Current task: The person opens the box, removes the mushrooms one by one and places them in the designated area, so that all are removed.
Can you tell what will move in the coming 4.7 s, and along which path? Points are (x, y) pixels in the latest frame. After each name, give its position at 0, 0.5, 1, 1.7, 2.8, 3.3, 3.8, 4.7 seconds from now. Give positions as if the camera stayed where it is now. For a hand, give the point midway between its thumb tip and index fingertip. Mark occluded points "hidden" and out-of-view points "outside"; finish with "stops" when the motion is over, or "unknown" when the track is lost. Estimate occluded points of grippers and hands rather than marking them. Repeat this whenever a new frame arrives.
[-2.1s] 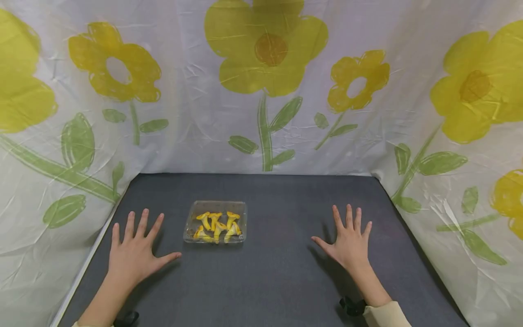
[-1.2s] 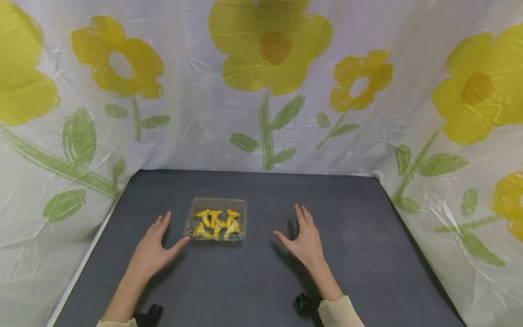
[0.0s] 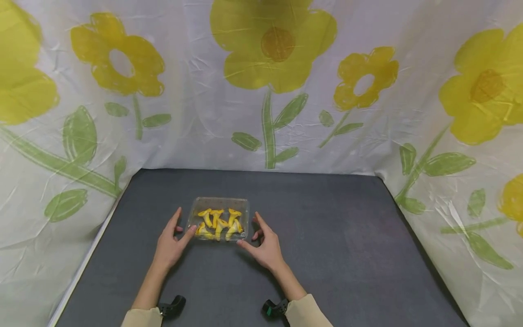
left hand: (184, 216) (191, 216) (196, 220) (197, 221) (195, 220) stops
right hand: (244, 225) (241, 224) (238, 222) stops

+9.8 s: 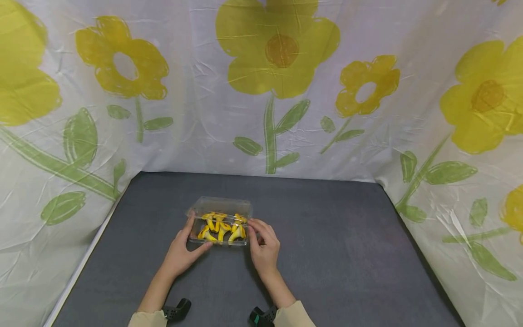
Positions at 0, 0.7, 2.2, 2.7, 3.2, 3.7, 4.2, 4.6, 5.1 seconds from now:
right hand: (244, 224) (246, 211) (244, 195) (242, 180) (241, 171) (243, 179) (244, 189) (248, 185) (245, 190)

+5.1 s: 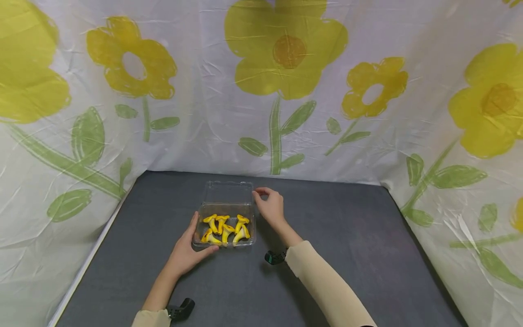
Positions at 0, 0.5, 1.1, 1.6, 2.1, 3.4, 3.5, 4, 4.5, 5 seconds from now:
right hand: (249, 191) (245, 205) (239, 214) (236, 217) (236, 217) (238, 214) (238, 213) (240, 216) (237, 217) (236, 212)

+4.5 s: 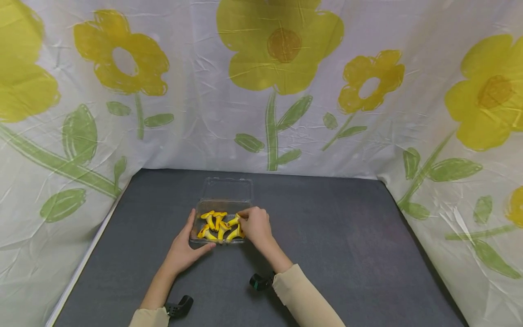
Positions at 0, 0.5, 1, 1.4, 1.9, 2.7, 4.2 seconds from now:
yellow mushroom: (235, 220) (235, 214) (240, 209) (251, 204) (267, 201) (264, 209) (258, 209)
right hand: (234, 214) (233, 209) (239, 203) (250, 200) (266, 197) (263, 205) (263, 205)

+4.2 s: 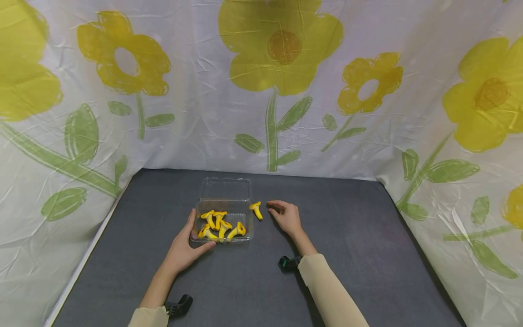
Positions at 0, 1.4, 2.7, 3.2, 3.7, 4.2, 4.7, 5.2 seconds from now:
yellow mushroom with pale stem: (236, 231) (236, 231) (234, 231) (233, 229) (233, 229) (233, 227) (235, 222) (242, 219)
right hand: (263, 206) (255, 206) (231, 225) (230, 226) (231, 223) (232, 221) (234, 217) (241, 214)

